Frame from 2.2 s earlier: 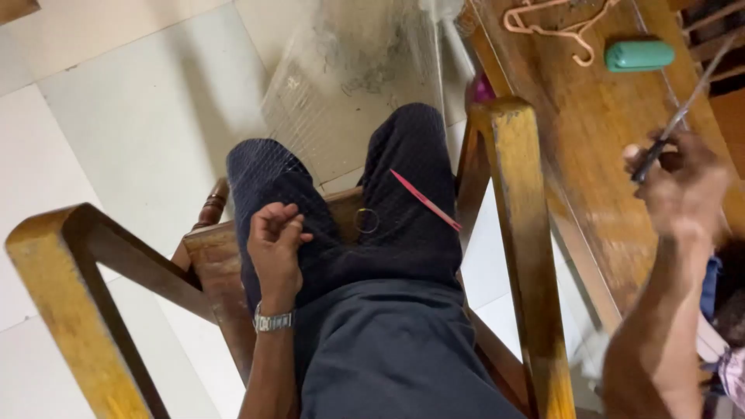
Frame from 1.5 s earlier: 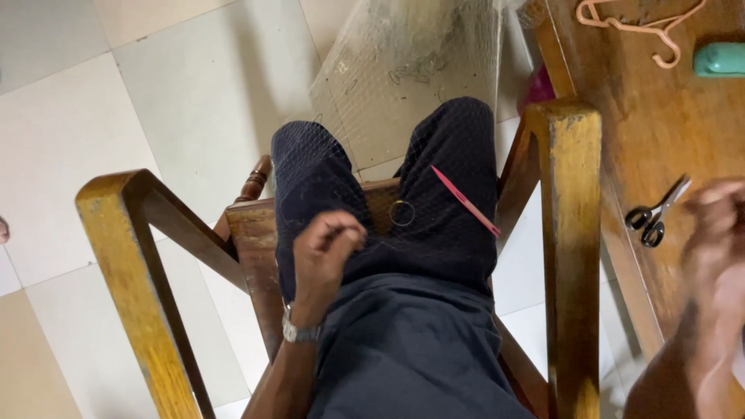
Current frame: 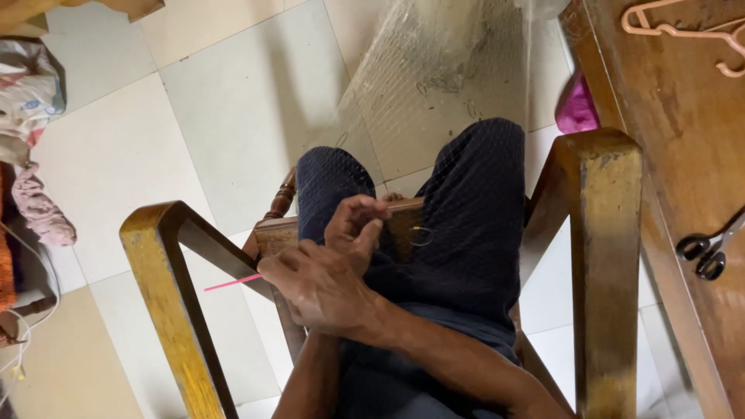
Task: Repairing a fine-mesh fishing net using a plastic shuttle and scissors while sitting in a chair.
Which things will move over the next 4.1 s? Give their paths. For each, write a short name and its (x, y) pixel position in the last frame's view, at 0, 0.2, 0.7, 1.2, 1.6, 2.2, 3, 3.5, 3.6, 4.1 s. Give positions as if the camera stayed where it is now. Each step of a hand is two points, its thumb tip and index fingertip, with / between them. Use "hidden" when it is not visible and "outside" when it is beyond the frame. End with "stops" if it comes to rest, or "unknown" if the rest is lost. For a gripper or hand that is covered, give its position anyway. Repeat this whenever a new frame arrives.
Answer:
pink plastic netting shuttle: (250, 278) (254, 290) (259, 307) (251, 320) (252, 319) (262, 321) (255, 329) (264, 344) (262, 360) (442, 219)
fine-mesh fishing net: (431, 122) (432, 119) (431, 119) (430, 118) (433, 116) (423, 119) (427, 117) (417, 122) (412, 125) (392, 121)
left hand: (381, 220)/(373, 202) (373, 226)/(365, 211) (376, 232)/(368, 215) (343, 219)/(335, 211) (379, 224)/(367, 209) (379, 238)/(368, 228) (384, 232)/(369, 222) (380, 263)/(375, 245) (383, 267)/(392, 261) (412, 265)/(413, 260)
right hand: (282, 286)/(259, 273) (282, 293)/(264, 285) (290, 306)/(280, 305) (283, 311)/(281, 316) (288, 311)/(279, 314) (294, 317)/(280, 313) (288, 326)/(279, 321) (306, 347)/(287, 341) (306, 350)/(281, 347) (458, 224)/(455, 217)

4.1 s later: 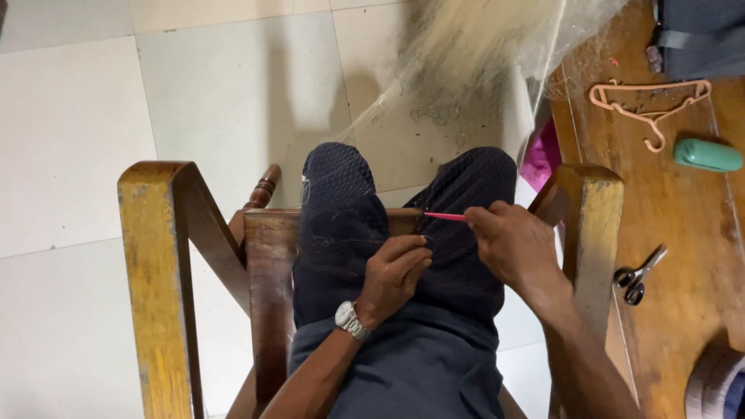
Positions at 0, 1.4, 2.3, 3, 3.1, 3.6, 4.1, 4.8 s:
pink plastic netting shuttle: (461, 218) (620, 217) (442, 214) (413, 218) (404, 216) (239, 324) (208, 404) outside
fine-mesh fishing net: (433, 122) (435, 129) (426, 135) (428, 136) (429, 135) (438, 143) (444, 144) (455, 144)
left hand: (429, 256)/(430, 252) (419, 244)/(414, 254) (433, 266)/(431, 265) (434, 269)/(433, 267) (440, 272)/(437, 270) (379, 246)/(386, 248) (387, 245)/(382, 238) (398, 245)/(388, 238)
right hand: (472, 224)/(467, 219) (603, 219)/(591, 232) (451, 212)/(454, 215) (422, 217)/(421, 213) (413, 218)/(408, 205) (274, 306)/(256, 312) (238, 385)/(226, 383) outside

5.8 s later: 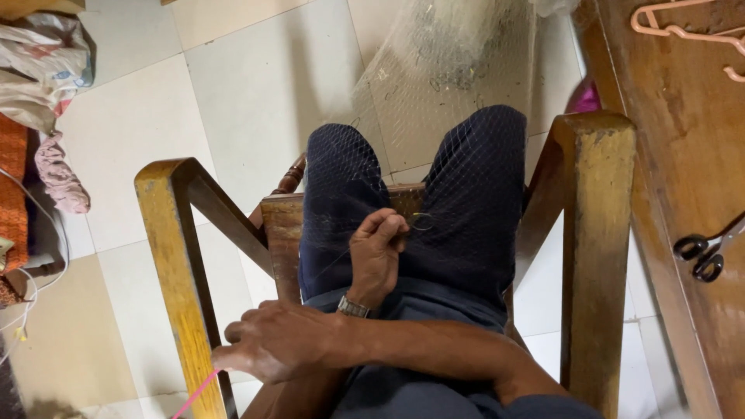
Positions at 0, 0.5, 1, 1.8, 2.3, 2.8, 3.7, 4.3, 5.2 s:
pink plastic netting shuttle: (206, 384) (200, 394) (414, 190) (406, 201) (363, 181) hidden hidden hidden hidden
fine-mesh fishing net: (436, 111) (436, 110) (425, 107) (423, 102) (420, 100) (425, 109) stops
left hand: (397, 219)/(394, 213) (392, 218)/(392, 218) (390, 217)/(388, 214) (392, 208)/(388, 207) (400, 205)/(398, 206) (402, 221)/(399, 221) (399, 236)/(396, 233) (398, 235)/(396, 231) (389, 233)/(384, 229)
right hand: (234, 358)/(222, 360) (206, 377)/(222, 368) (433, 190)/(424, 186) (419, 202)/(414, 196) (370, 190)/(368, 183) (341, 309)/(326, 329) outside (249, 415)/(224, 418) outside/(227, 418)

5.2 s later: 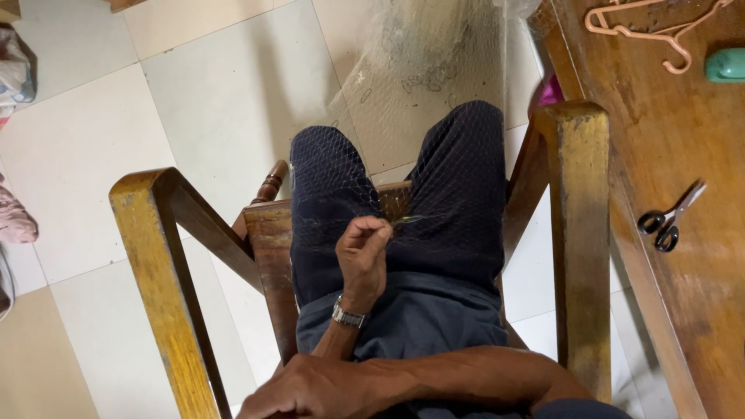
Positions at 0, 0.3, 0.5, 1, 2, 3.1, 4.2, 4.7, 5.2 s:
pink plastic netting shuttle: hidden hidden hidden hidden (406, 207) (394, 200) (385, 195) (366, 196) (350, 197)
left hand: (387, 229)/(382, 225) (389, 231)/(382, 224) (390, 231)/(383, 223) (384, 228)/(384, 225) (368, 205)/(369, 208) (370, 206)/(371, 208) (372, 208)/(373, 206) (377, 201)/(375, 203) (379, 202)/(378, 206)
right hand: outside outside outside outside (423, 212)/(412, 207) (404, 194)/(409, 194) (398, 165)/(395, 166) (381, 187)/(382, 180) (353, 200)/(355, 186)

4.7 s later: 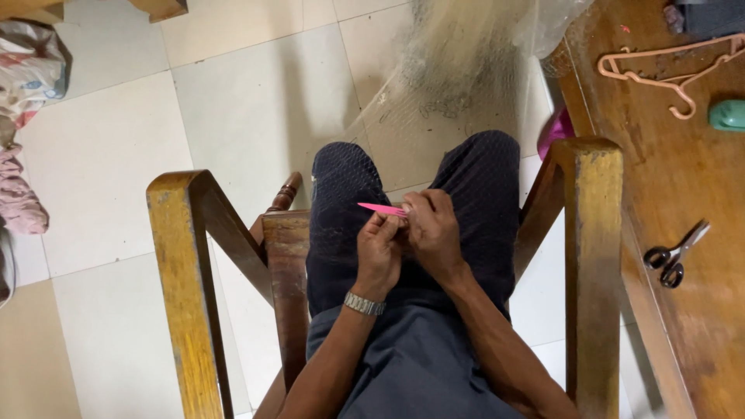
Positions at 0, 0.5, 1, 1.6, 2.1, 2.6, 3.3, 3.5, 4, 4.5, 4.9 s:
pink plastic netting shuttle: (393, 211) (379, 210) (432, 160) (324, 291) (228, 407) (225, 392) (215, 374) (216, 373) (215, 377) stops
left hand: (400, 217)/(398, 219) (400, 218)/(400, 222) (406, 223)/(406, 225) (401, 243)/(402, 242) (403, 244)/(391, 237) (401, 230)/(386, 221) (381, 203)/(376, 203) (390, 200)/(386, 207) (390, 204)/(387, 207) (384, 196)/(381, 207) (392, 197)/(391, 205)
right hand: (408, 204)/(409, 197) (383, 213)/(385, 200) (416, 173)/(411, 174) (324, 391)/(308, 397) (247, 412)/(227, 405) (249, 389)/(228, 381) (240, 370)/(218, 356) (238, 371)/(216, 357) (234, 380)/(217, 370) (230, 379)/(215, 381) (231, 378)/(221, 387)

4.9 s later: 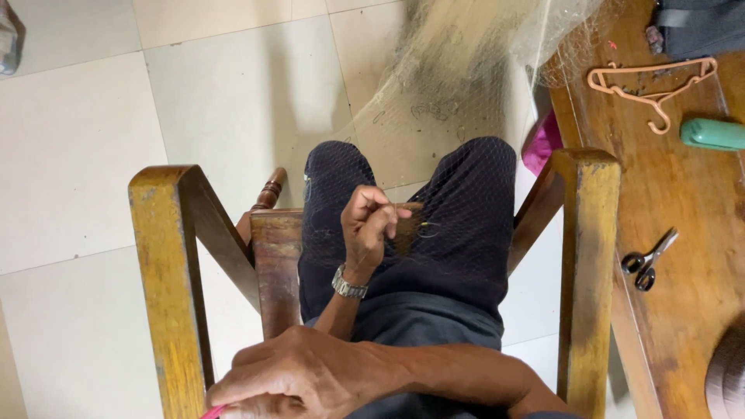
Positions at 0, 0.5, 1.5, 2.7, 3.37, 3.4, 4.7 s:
pink plastic netting shuttle: (213, 412) (217, 414) (202, 403) (423, 198) (389, 207) (396, 204) (220, 348)
fine-mesh fishing net: (431, 122) (430, 122) (431, 124) (412, 118) (423, 116) (426, 115) (442, 133)
left hand: (389, 203)/(388, 212) (388, 204)/(389, 209) (394, 239)/(379, 226) (433, 248)/(430, 249) (422, 247)/(418, 247) (423, 248)/(419, 248) (384, 238)/(382, 233)
right hand: (231, 410)/(215, 417) (234, 413)/(218, 417) (224, 403)/(205, 391) (442, 192)/(439, 196) (394, 206)/(395, 200) (401, 203)/(402, 198) (256, 325)/(245, 331)

